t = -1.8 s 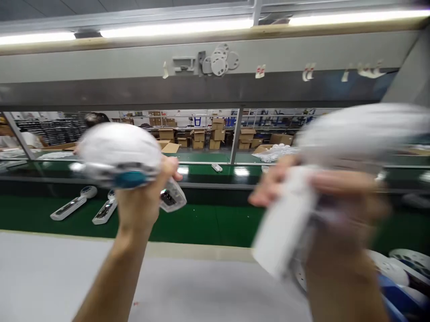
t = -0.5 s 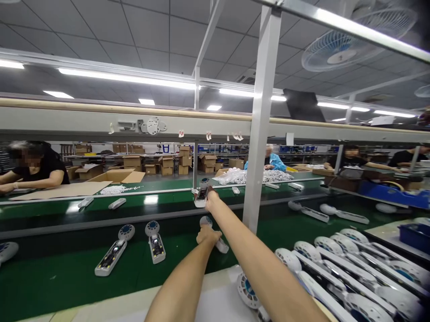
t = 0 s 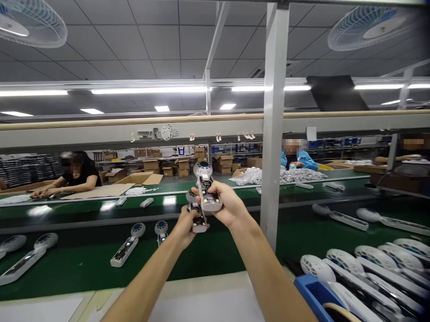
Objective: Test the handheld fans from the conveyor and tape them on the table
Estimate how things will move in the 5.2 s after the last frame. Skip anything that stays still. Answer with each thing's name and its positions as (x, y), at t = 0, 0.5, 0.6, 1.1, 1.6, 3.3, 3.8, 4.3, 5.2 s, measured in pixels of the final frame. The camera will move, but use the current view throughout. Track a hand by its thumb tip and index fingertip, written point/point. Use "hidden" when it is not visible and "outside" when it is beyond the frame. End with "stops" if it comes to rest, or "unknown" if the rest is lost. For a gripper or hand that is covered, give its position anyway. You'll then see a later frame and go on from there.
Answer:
white handheld fan: (197, 213) (149, 201) (149, 200) (146, 200) (142, 200) (20, 239) (76, 229) (115, 222) (189, 310)
white handheld fan: (207, 188) (167, 195) (161, 196) (152, 197) (153, 196) hidden (187, 224) (75, 255) (75, 255)
left hand: (202, 210)/(197, 200) (159, 215)/(149, 183) (160, 214)/(150, 184) (159, 213)/(153, 185) (156, 216)/(151, 187) (60, 210)/(45, 217) unknown
right hand: (206, 190)/(204, 179) (185, 211)/(186, 174) stops

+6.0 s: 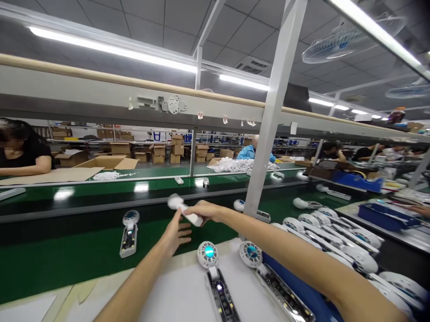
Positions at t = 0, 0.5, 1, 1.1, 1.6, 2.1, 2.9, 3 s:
white handheld fan: (186, 210) (137, 200) (126, 192) (127, 192) (125, 175) (149, 172) stops
white handheld fan: (258, 214) (242, 212) (200, 211) (192, 211) (176, 159) (195, 169) (197, 175) (197, 174)
left hand: (183, 207)/(186, 217) (151, 193)/(150, 189) (129, 181)/(133, 181) (130, 182)/(135, 182) (142, 184)/(138, 168) (162, 191)/(151, 165) (165, 198)/(149, 164) (164, 196)/(149, 164)
right hand: (186, 210)/(190, 215) (221, 207)/(225, 203) (208, 212)/(211, 210) (200, 213)/(203, 213) (182, 168)/(179, 170) (190, 192)/(188, 171) (194, 196)/(190, 163) (194, 194)/(191, 161)

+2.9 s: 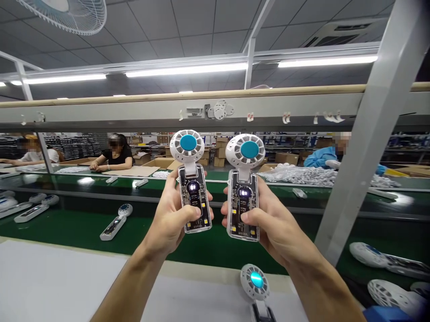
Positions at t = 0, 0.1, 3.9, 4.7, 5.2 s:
white handheld fan: (243, 190) (243, 189) (192, 232) stops

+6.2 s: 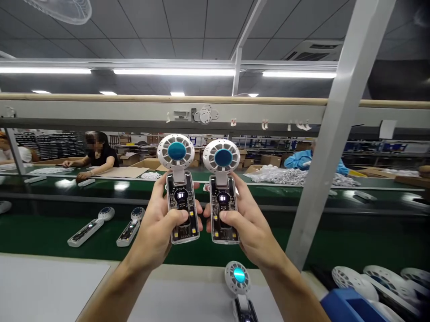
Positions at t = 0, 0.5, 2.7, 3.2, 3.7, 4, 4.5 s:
white handheld fan: (242, 300) (242, 300) (242, 300) (242, 300) outside outside outside
white handheld fan: (181, 191) (176, 190) (168, 229) (158, 238) stops
white handheld fan: (223, 193) (229, 189) (224, 272) stops
left hand: (191, 208)/(184, 177) (194, 208)/(181, 175) (177, 221)/(165, 215) (208, 220)/(204, 213) (253, 280)/(242, 266) (254, 298)/(246, 276) outside/(273, 315)
right hand: (218, 207)/(224, 171) (222, 208)/(229, 169) (313, 286)/(319, 297) outside unknown

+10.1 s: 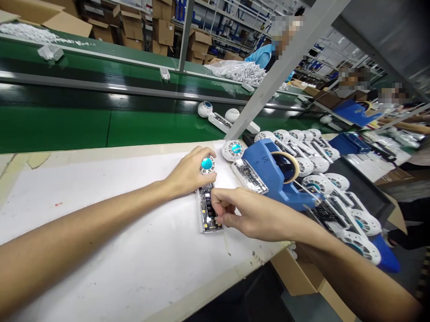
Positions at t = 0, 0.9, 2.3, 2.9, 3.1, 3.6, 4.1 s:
right hand: (223, 217)/(225, 217) (219, 217)/(223, 216) (322, 198)/(329, 207) (324, 209)/(339, 223) (326, 211)/(334, 226) (243, 229)/(249, 242) (223, 220)/(234, 230)

